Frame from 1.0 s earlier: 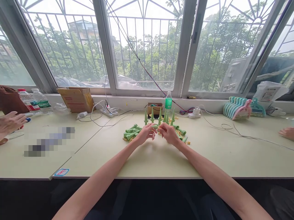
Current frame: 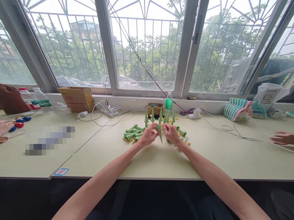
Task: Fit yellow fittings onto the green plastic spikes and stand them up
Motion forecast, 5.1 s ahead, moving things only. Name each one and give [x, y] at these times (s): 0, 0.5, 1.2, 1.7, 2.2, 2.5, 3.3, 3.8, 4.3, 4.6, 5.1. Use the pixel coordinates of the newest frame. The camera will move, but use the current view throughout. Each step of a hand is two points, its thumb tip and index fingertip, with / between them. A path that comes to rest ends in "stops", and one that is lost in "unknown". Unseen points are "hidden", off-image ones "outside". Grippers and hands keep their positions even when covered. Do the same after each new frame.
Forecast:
left hand: [161, 132]/[159, 127] [154, 122]/[156, 126] [156, 125]/[162, 137] [160, 127]/[159, 134] [162, 132]/[159, 132] [161, 131]/[159, 131] [159, 129]/[159, 129] [157, 124]/[157, 130] [158, 125]/[160, 134] [158, 125]/[159, 132] [160, 128]/[157, 132]

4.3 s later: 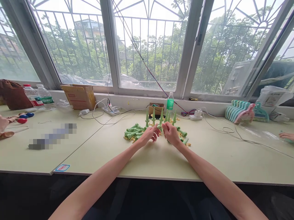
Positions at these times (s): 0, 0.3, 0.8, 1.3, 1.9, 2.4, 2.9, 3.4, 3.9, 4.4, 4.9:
left hand: [159, 124]/[160, 134] [159, 124]/[160, 132] [161, 128]/[157, 132] [161, 130]/[161, 126] [159, 125]/[157, 129] [157, 123]/[160, 132] [157, 124]/[159, 130] [159, 126]/[158, 129] [161, 127]/[161, 125] stops

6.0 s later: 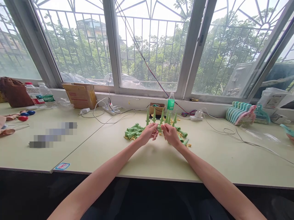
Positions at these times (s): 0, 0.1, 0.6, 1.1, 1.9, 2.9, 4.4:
left hand: [159, 124]/[158, 127] [159, 124]/[158, 127] [160, 126]/[159, 125] [162, 130]/[160, 127] [161, 126]/[158, 125] [156, 123]/[160, 136] [162, 132]/[161, 126]

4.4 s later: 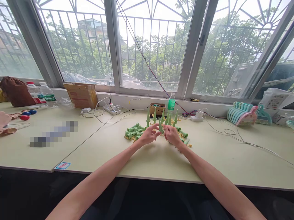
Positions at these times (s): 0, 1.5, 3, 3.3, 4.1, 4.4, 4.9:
left hand: [162, 133]/[161, 126] [161, 128]/[158, 126] [159, 124]/[161, 135] [159, 124]/[160, 133] [162, 131]/[161, 131] [162, 131]/[161, 127] [160, 124]/[159, 131]

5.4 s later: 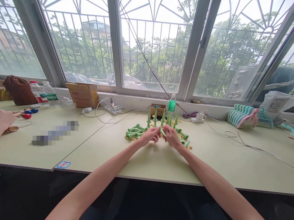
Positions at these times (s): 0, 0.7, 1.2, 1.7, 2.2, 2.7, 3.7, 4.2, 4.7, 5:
left hand: [161, 127]/[161, 135] [163, 131]/[160, 128] [163, 132]/[162, 129] [158, 124]/[158, 129] [160, 126]/[161, 133] [162, 129]/[160, 131] [162, 127]/[159, 127] [162, 128]/[160, 132] [163, 133]/[160, 128] [163, 132]/[161, 129]

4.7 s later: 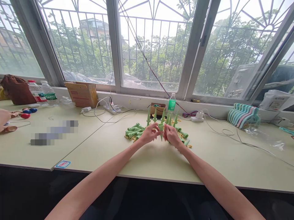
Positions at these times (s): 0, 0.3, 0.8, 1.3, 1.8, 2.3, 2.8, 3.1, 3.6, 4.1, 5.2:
left hand: [163, 132]/[160, 127] [162, 132]/[161, 128] [159, 124]/[157, 129] [161, 126]/[159, 129] [162, 130]/[160, 130] [163, 129]/[161, 130] [159, 123]/[158, 128] [162, 126]/[159, 133] [162, 128]/[160, 133] [164, 132]/[159, 129] [160, 124]/[161, 133]

